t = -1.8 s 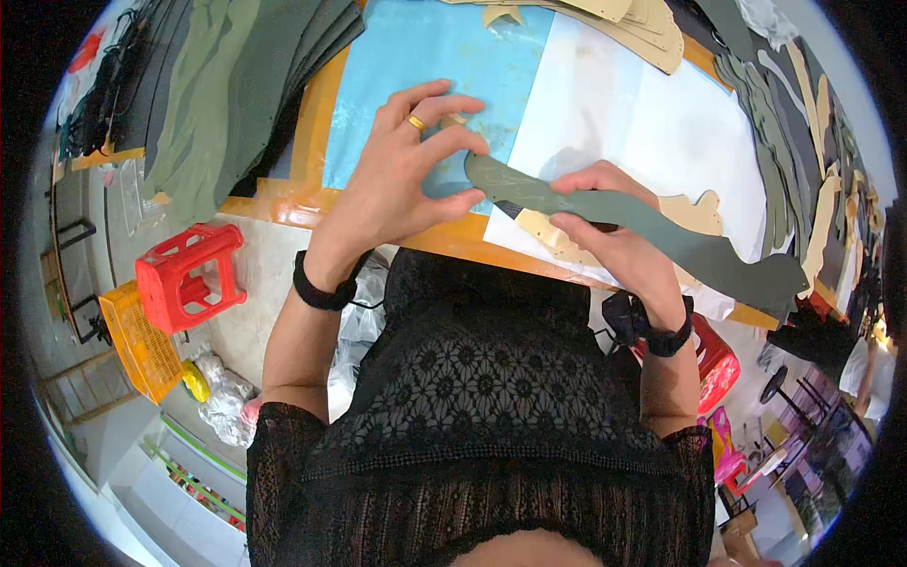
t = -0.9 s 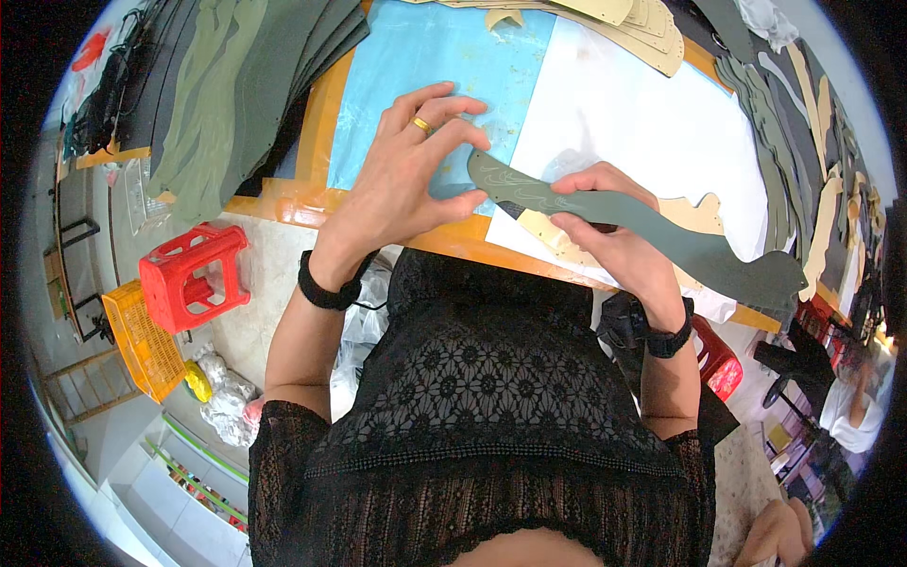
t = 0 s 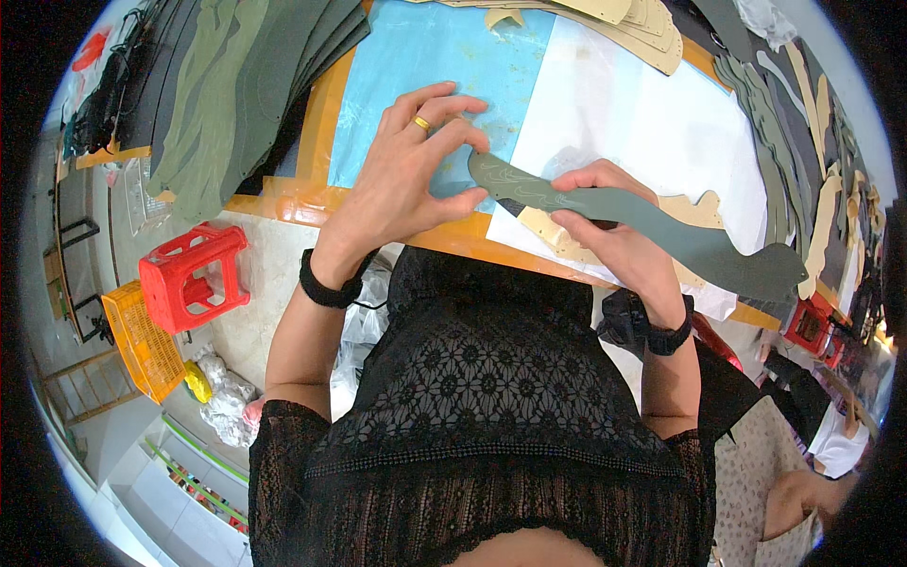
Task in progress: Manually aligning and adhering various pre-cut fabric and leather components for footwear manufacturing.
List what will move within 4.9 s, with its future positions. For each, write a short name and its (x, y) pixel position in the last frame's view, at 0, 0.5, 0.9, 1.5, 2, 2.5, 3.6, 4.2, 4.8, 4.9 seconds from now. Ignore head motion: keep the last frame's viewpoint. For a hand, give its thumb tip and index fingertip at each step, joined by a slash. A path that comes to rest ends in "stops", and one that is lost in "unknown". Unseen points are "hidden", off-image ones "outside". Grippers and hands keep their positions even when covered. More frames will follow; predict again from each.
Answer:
wavy green leather strip: (631, 211) (632, 206) (637, 212) (641, 207) (652, 190) (534, 80) (502, 87) (488, 76) (483, 83) (480, 83)
black adhesive fabric piece: (510, 207) (510, 207) (510, 207) (510, 207) (510, 207) (510, 207) (533, 207) (541, 215) (583, 235) (591, 236)
tan backing paper: (578, 245) (578, 245) (578, 245) (578, 245) (578, 245) (578, 245) (556, 236) (582, 245) (669, 272) (680, 277)
right hand: (557, 217)/(560, 190) (558, 213)/(562, 187) (556, 211)/(559, 187) (553, 210)/(560, 186) (542, 212)/(559, 176) (607, 217)/(587, 171) (563, 255)/(562, 216) (604, 245)/(599, 240) (701, 294)/(698, 288) (715, 294)/(711, 288)

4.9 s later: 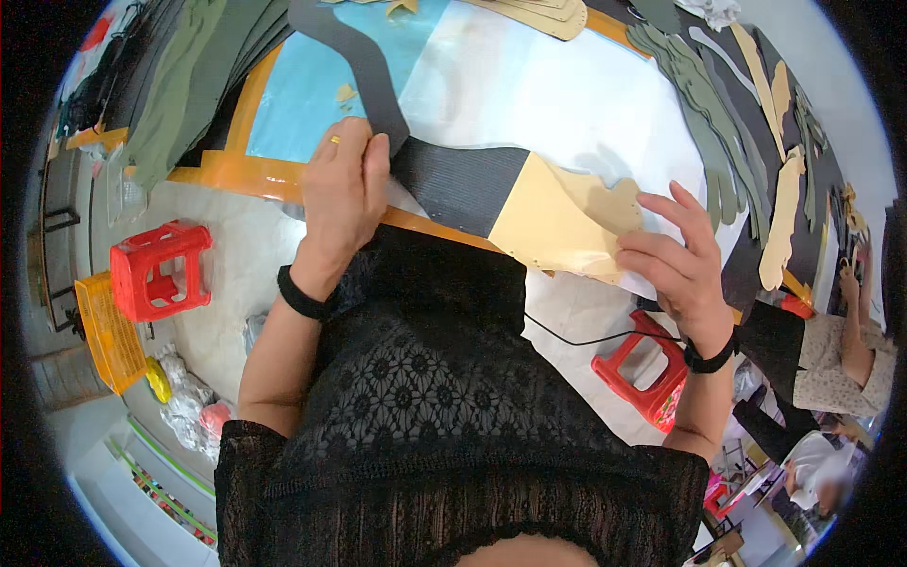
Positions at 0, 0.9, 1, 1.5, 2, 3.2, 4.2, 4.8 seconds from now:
wavy green leather strip: (366, 60) (363, 63) (363, 62) (369, 58) (395, 55) (514, 170) (503, 168) (501, 169)
black adhesive fabric piece: (461, 186) (509, 193) (512, 192) (493, 187) (443, 197) (480, 194) stops
tan backing paper: (567, 223) (647, 247) (648, 247) (648, 234) stops
left hand: (379, 140)/(367, 147) (374, 135)/(363, 147) (375, 136)/(363, 147) (390, 143)/(379, 144) (422, 159)/(405, 144) (415, 190)/(431, 138) (411, 184)/(424, 143) (408, 189)/(423, 140)
right hand: (639, 263)/(632, 255) (715, 288)/(716, 281) (717, 288)/(717, 281) (732, 317)/(741, 290) (402, 144)/(420, 85) (565, 186)/(572, 173) (553, 189)/(559, 170) (550, 191)/(558, 173)

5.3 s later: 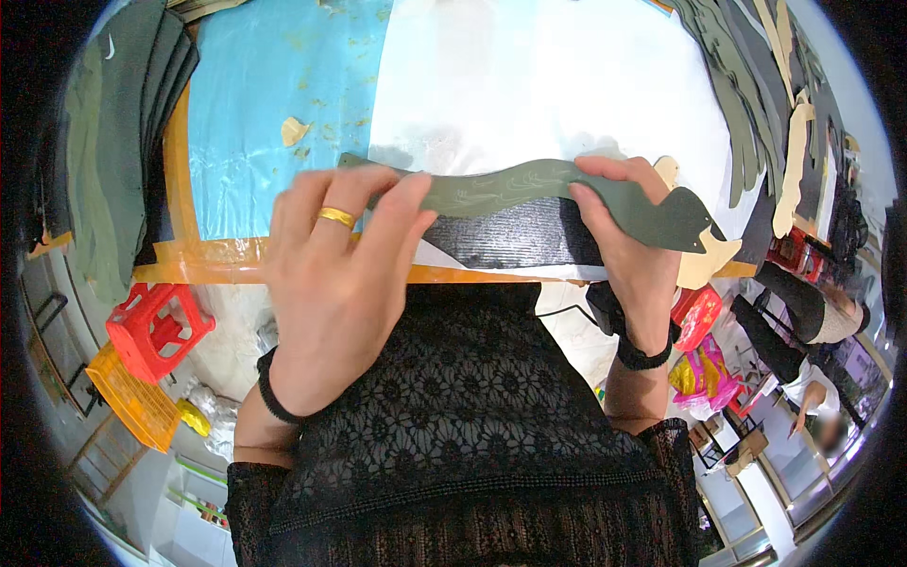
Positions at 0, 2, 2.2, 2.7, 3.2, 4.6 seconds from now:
wavy green leather strip: (524, 181) (556, 198) (557, 201) (561, 199) (558, 201) (551, 199)
black adhesive fabric piece: (510, 235) (560, 252) (560, 252) (567, 248) stops
left hand: (408, 219)/(419, 176) (513, 205)/(547, 170) (514, 208)/(548, 172) (512, 210)/(538, 173) (509, 208)/(539, 175) (502, 216)/(527, 180)
right hand: (579, 190)/(587, 168) (611, 247)/(618, 212) (619, 253)/(624, 215) (645, 227)/(655, 206) (633, 214)/(646, 195) (623, 207)/(640, 191)

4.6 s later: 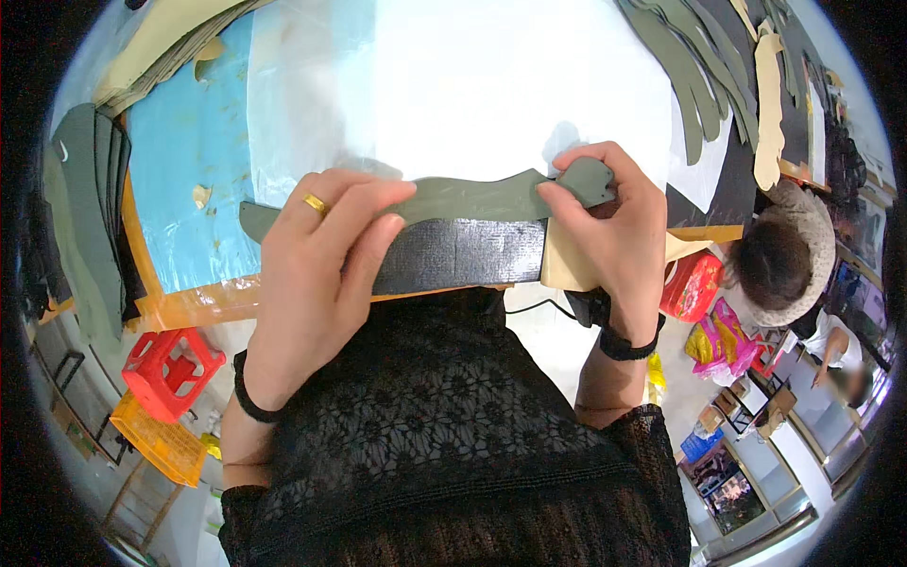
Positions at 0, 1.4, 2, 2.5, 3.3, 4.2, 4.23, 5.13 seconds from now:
wavy green leather strip: (446, 198) (477, 199) (472, 220) (419, 164) (397, 138) (416, 209) (414, 210) (417, 231)
black adhesive fabric piece: (453, 252) (460, 278) (439, 310) (391, 272) (392, 251) (403, 307) (401, 309) (405, 331)
tan backing paper: (567, 259) (567, 259) (566, 238) (558, 193) (578, 156) (550, 272) (550, 272) (555, 267)
left hand: (390, 230)/(402, 188) (471, 206)/(447, 185) (461, 231)/(454, 206) (403, 160)/(386, 151) (385, 102)/(385, 114) (383, 199)/(372, 193) (384, 201)/(373, 195) (420, 192)/(409, 183)
right hand: (547, 187)/(565, 166) (693, 256)/(711, 203) (597, 202)/(608, 193) (608, 164)/(613, 160) (650, 164)/(652, 167) (537, 159)/(524, 34) (516, 159)/(500, 47) (501, 119)/(498, 82)

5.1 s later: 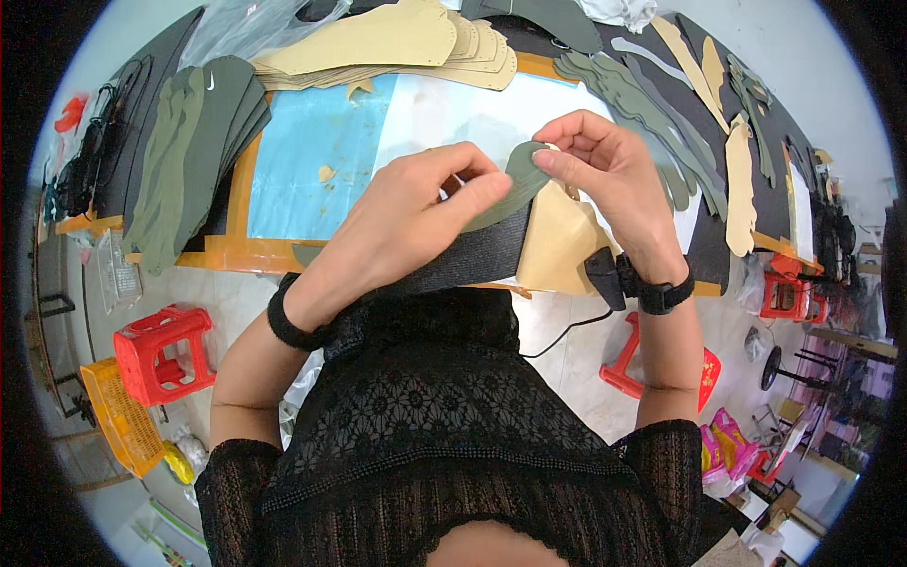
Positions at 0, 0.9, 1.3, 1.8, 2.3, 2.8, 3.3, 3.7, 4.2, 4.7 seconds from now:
wavy green leather strip: (485, 214) (466, 185) (465, 179) (463, 178) (452, 192) (454, 199) (402, 245) (412, 248) (428, 207) (404, 199)
black adhesive fabric piece: (471, 257) (454, 237) (449, 233) (449, 232) (444, 243) (446, 250) (428, 280) (433, 280) (447, 242) (396, 231)
tan backing paper: (560, 241) (540, 219) (536, 214) (535, 223) (525, 226) (516, 225) (509, 242) (519, 248) (562, 232) (541, 225)
left hand: (494, 186)/(484, 190) (485, 156)/(465, 168) (485, 148)/(464, 163) (476, 157)/(450, 163) (471, 159)/(443, 173) (468, 169)/(442, 182) (472, 155)/(452, 180) (476, 154)/(451, 181) (423, 227)/(433, 202) (495, 254)/(509, 193)
right hand: (536, 158)/(536, 145) (539, 191)/(558, 192) (542, 194)/(558, 196) (568, 183)/(590, 147) (511, 173)/(527, 162) (493, 167)/(510, 131) (485, 183)/(497, 148) (519, 161)/(523, 136) (547, 168)/(562, 131) (531, 171)/(544, 147)

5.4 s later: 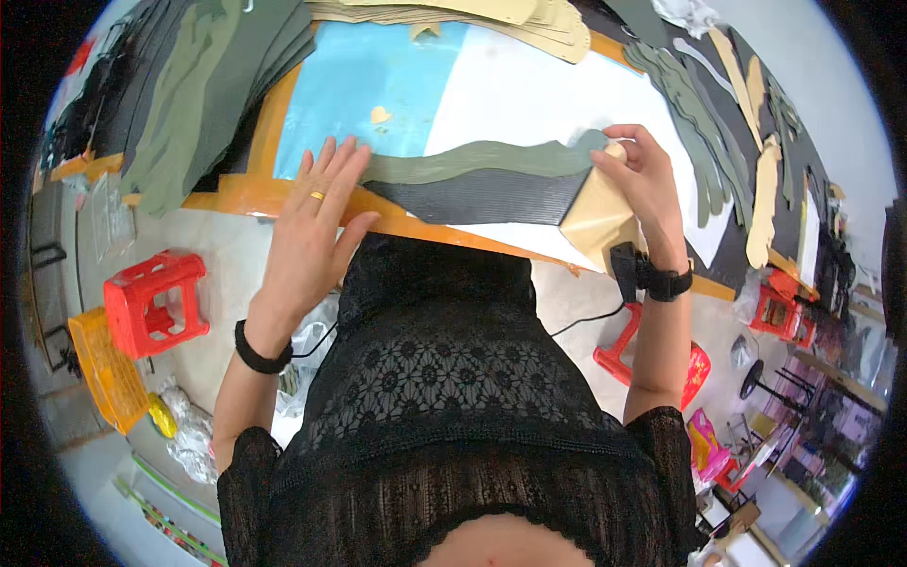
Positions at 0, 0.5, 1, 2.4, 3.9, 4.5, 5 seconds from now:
tan backing paper: (598, 213) (616, 221) (614, 228) (489, 194) (679, 138) (769, 208) (769, 208)
left hand: (365, 213)/(369, 148) (586, 267)/(624, 239) (578, 248)/(600, 191) (419, 190)/(396, 182) (409, 199)/(390, 87) (428, 9)/outside (446, 2)/outside
right hand: (594, 155)/(603, 138) (620, 137)/(601, 141) (624, 166)/(605, 132) (586, 170)/(585, 147) (757, 190)/(756, 181) (786, 230)/(792, 245) (710, 140)/(659, 112)

